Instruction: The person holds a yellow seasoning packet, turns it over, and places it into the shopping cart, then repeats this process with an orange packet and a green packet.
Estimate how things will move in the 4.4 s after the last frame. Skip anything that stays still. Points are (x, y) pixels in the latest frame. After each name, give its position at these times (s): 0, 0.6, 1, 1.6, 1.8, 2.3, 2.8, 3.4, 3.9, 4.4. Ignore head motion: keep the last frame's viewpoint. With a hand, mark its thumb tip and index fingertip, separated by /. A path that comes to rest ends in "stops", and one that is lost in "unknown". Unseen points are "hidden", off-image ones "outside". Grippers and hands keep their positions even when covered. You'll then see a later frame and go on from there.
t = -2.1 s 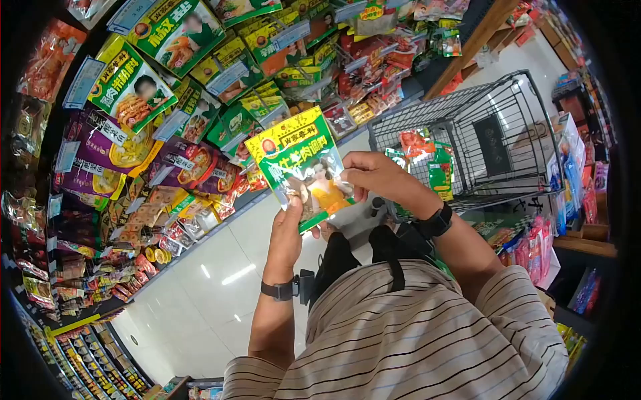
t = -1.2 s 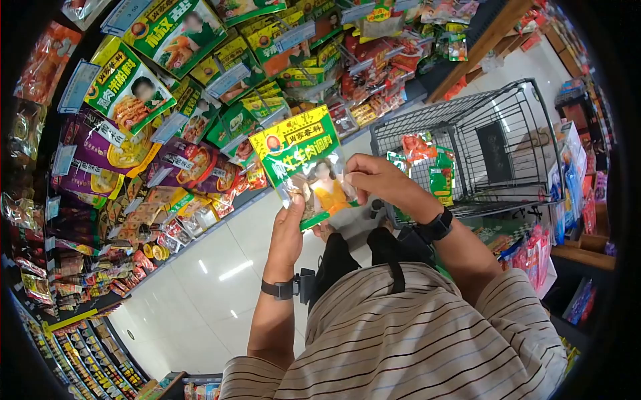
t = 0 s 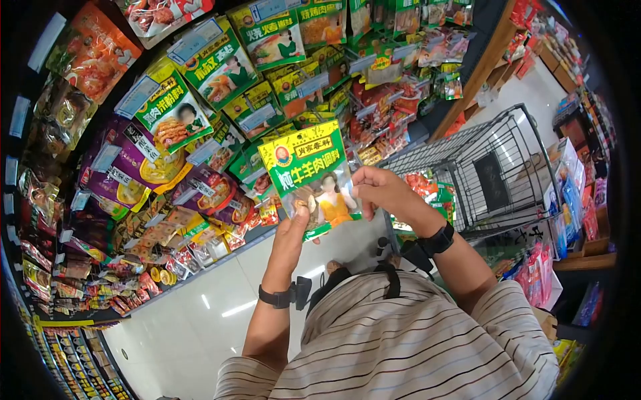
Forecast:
green and yellow stew seasoning packet: (311, 180) (308, 162) (311, 159) (293, 167) (282, 171) (273, 192) (281, 195) (289, 193) (295, 191) (325, 186)
left hand: (301, 207)/(318, 210) (296, 190)/(313, 194) (297, 187)/(313, 190) (279, 193)/(300, 197) (269, 197)/(290, 199) (262, 211)/(277, 215) (273, 219)/(281, 220) (278, 217)/(287, 215) (294, 215)/(301, 213) (322, 209)/(328, 211)
right hand: (356, 190)/(355, 190) (356, 177)/(353, 176) (356, 178)/(353, 176) (340, 182)/(336, 180) (328, 185)/(323, 184) (304, 201)/(308, 203) (311, 203)/(316, 208) (313, 209)/(319, 219) (326, 207)/(325, 215) (349, 203)/(347, 209)

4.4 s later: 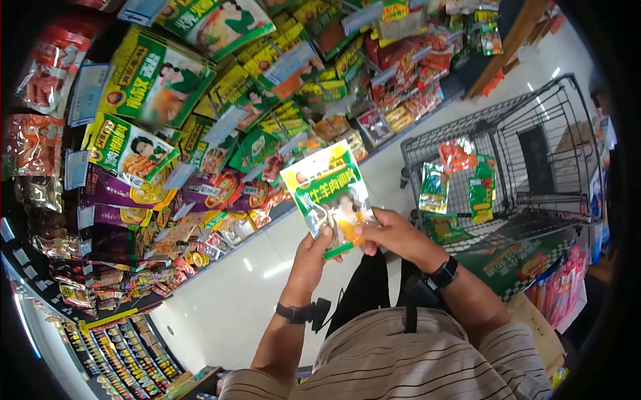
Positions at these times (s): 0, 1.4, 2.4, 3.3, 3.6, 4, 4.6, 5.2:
green and yellow stew seasoning packet: (330, 198) (360, 154) (326, 187) (264, 206) (235, 199) (264, 202) (362, 203) (390, 176)
left hand: (327, 229)/(336, 225) (356, 185)/(361, 179) (316, 212)/(325, 201) (253, 223)/(265, 205) (224, 220)/(232, 202) (248, 214)/(258, 201) (347, 201)/(352, 200) (372, 170)/(376, 171)
right hand: (357, 228)/(357, 229) (391, 184)/(386, 182) (351, 205)/(348, 205) (281, 229)/(280, 219) (259, 212)/(259, 196) (289, 208)/(287, 199) (381, 208)/(377, 213) (411, 184)/(408, 188)

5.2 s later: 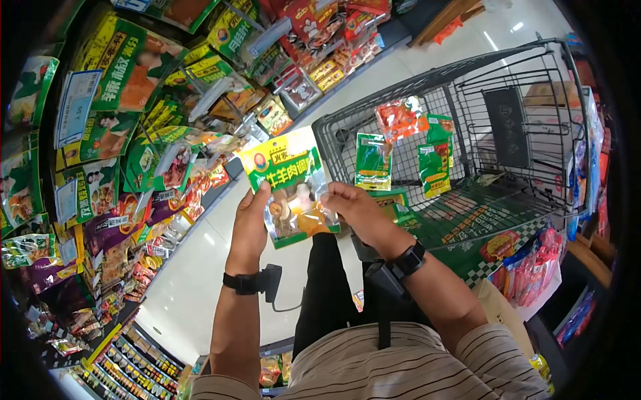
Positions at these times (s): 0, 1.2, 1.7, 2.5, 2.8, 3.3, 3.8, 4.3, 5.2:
green and yellow stew seasoning packet: (290, 186) (286, 167) (294, 159) (279, 149) (281, 152) (281, 163) (276, 177) (275, 174) (265, 171)
left hand: (264, 184)/(275, 177) (260, 167)/(270, 164) (271, 159)/(283, 155) (259, 147)/(270, 144) (263, 149)/(273, 146) (262, 159)/(273, 159) (260, 171)/(269, 171) (257, 169)/(269, 168) (246, 169)/(257, 166)
right hand: (322, 196)/(319, 202) (329, 199)/(327, 186) (329, 182)/(328, 169) (311, 169)/(305, 167) (311, 169)/(306, 168) (304, 178)/(300, 179) (289, 188)/(287, 191) (292, 186)/(289, 187) (285, 180)/(279, 181)

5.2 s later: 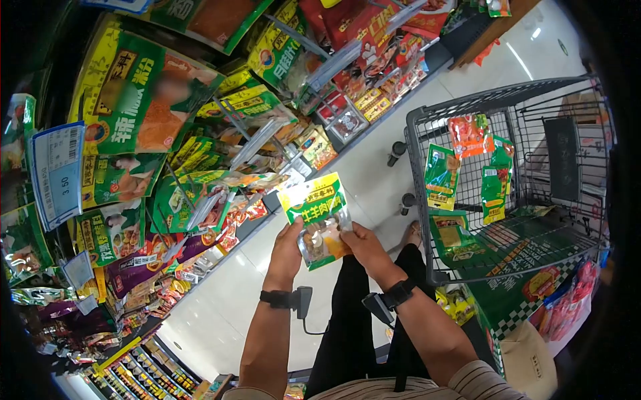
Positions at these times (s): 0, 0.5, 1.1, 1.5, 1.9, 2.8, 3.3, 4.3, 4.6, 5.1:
green and yellow stew seasoning packet: (319, 220) (314, 216) (289, 227) (281, 228) (263, 217) (253, 209) (248, 210) (210, 219) (211, 216) (208, 214)
left hand: (298, 219)/(309, 213) (294, 222)/(304, 215) (284, 245)/(291, 236) (274, 245)/(283, 236) (256, 234)/(264, 224) (209, 205)/(213, 190) (204, 208)/(205, 192) (188, 215)/(192, 203) (187, 211)/(192, 203) (184, 209)/(192, 201)
right hand: (342, 231)/(334, 230) (338, 231)/(331, 230) (318, 238)/(311, 237) (311, 237)/(306, 237) (291, 230)/(286, 228) (274, 205)/(268, 205) (269, 206)/(264, 208) (236, 207)/(240, 213) (237, 202)/(242, 211) (235, 198)/(238, 205)

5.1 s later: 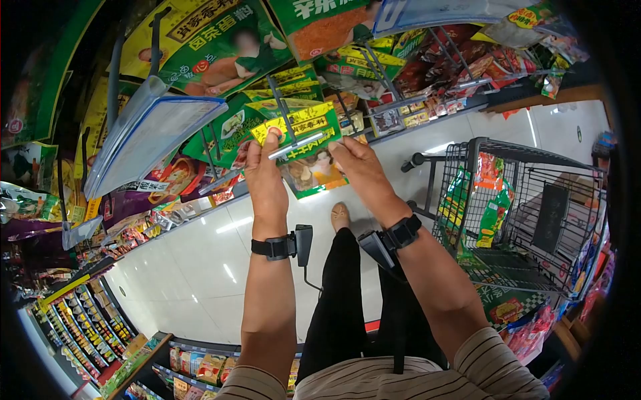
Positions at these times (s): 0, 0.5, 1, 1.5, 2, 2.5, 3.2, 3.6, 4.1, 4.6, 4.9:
green and yellow stew seasoning packet: (302, 150) (300, 140) (295, 127) (292, 122) (296, 119) (283, 124) stops
left hand: (268, 134)/(275, 131) (279, 114)/(278, 119) (273, 112)/(275, 114) (266, 104)/(271, 109) (272, 122)/(276, 130) (307, 174)/(305, 173) (434, 173)/(416, 158) (469, 187)/(441, 167) (476, 191)/(461, 178) stops
right hand: (332, 145)/(326, 154) (323, 127)/(316, 130) (317, 102)/(315, 100) (317, 93)/(313, 86) (352, 136)/(352, 128) (373, 196)/(369, 190) (438, 216)/(428, 213) (488, 216)/(480, 212) (541, 202)/(536, 198) (513, 194)/(509, 194) (503, 186)/(499, 186)

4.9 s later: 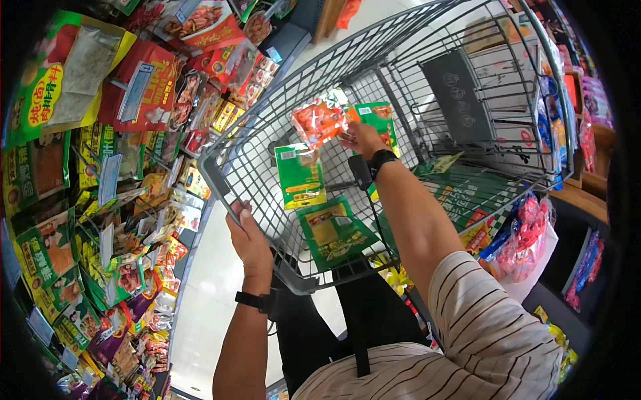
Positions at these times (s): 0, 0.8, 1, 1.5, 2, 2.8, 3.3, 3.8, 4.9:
orange marinade packet: (322, 121) (376, 114) (394, 147) hidden hidden hidden hidden hidden hidden
left hand: (243, 212)/(238, 201) (251, 213)/(235, 209) (237, 239)/(214, 223) unknown
right hand: (349, 121)/(346, 125) (380, 120)/(370, 120) (442, 146)/(414, 127) unknown

